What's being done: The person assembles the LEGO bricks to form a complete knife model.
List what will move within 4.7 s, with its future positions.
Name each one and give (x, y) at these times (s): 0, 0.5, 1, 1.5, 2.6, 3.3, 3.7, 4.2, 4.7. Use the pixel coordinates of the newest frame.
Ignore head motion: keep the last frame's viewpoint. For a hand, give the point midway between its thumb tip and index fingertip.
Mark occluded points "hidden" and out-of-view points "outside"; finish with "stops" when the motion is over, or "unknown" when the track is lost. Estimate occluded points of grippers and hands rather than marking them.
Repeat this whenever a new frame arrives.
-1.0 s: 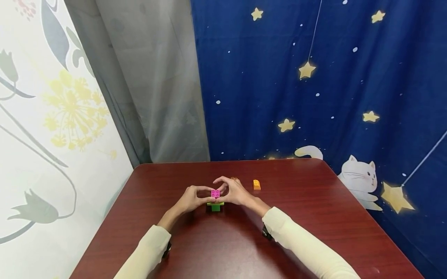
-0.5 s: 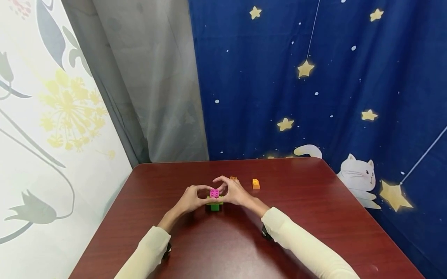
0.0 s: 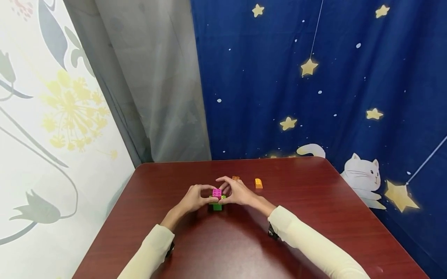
orange square LEGO brick: (235, 178) (235, 178) (235, 178) (235, 178) (236, 181) (235, 182) (231, 182) (226, 183) (220, 186)
right hand: (213, 193) (224, 186) (229, 181) (232, 178) (231, 181) (229, 182) (224, 181) (219, 183) (213, 187)

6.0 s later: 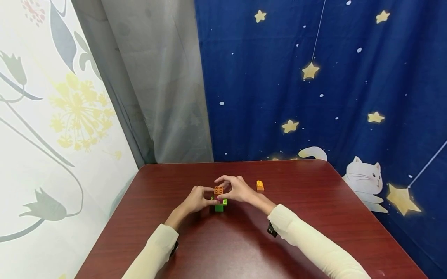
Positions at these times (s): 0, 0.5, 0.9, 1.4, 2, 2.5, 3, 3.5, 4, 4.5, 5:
right hand: (212, 191) (212, 194) (212, 194) (212, 189) (215, 189) (219, 191) (226, 188) (235, 184) (246, 177) (253, 178) (255, 182)

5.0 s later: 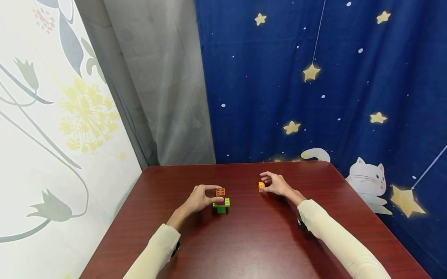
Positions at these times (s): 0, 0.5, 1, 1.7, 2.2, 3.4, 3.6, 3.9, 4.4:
yellow-orange curved LEGO brick: (262, 187) (262, 185) (260, 186) (253, 185) (245, 183) (225, 185) (223, 186) stops
right hand: (257, 183) (257, 185) (255, 185) (248, 185) (239, 184) (220, 186) (218, 187) stops

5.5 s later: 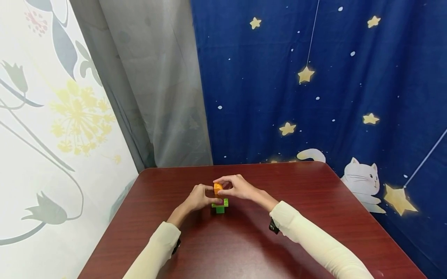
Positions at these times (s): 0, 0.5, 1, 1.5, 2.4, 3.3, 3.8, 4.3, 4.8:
right hand: (212, 189) (213, 189) (213, 188) (213, 188) (212, 190) (213, 190) (213, 190) (214, 191) (222, 188)

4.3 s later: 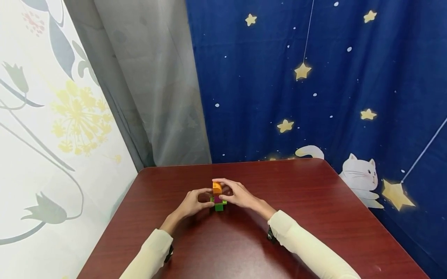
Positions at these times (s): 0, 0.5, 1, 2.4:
pink and green LEGO brick stack: (219, 202) (224, 203) (234, 203) (238, 201)
orange square LEGO brick: (217, 192) (224, 190) (234, 189) (237, 188)
yellow-orange curved LEGO brick: (217, 187) (224, 184) (234, 182) (237, 182)
left hand: (210, 198) (216, 197) (226, 195) (230, 194)
right hand: (212, 189) (219, 186) (229, 185) (234, 185)

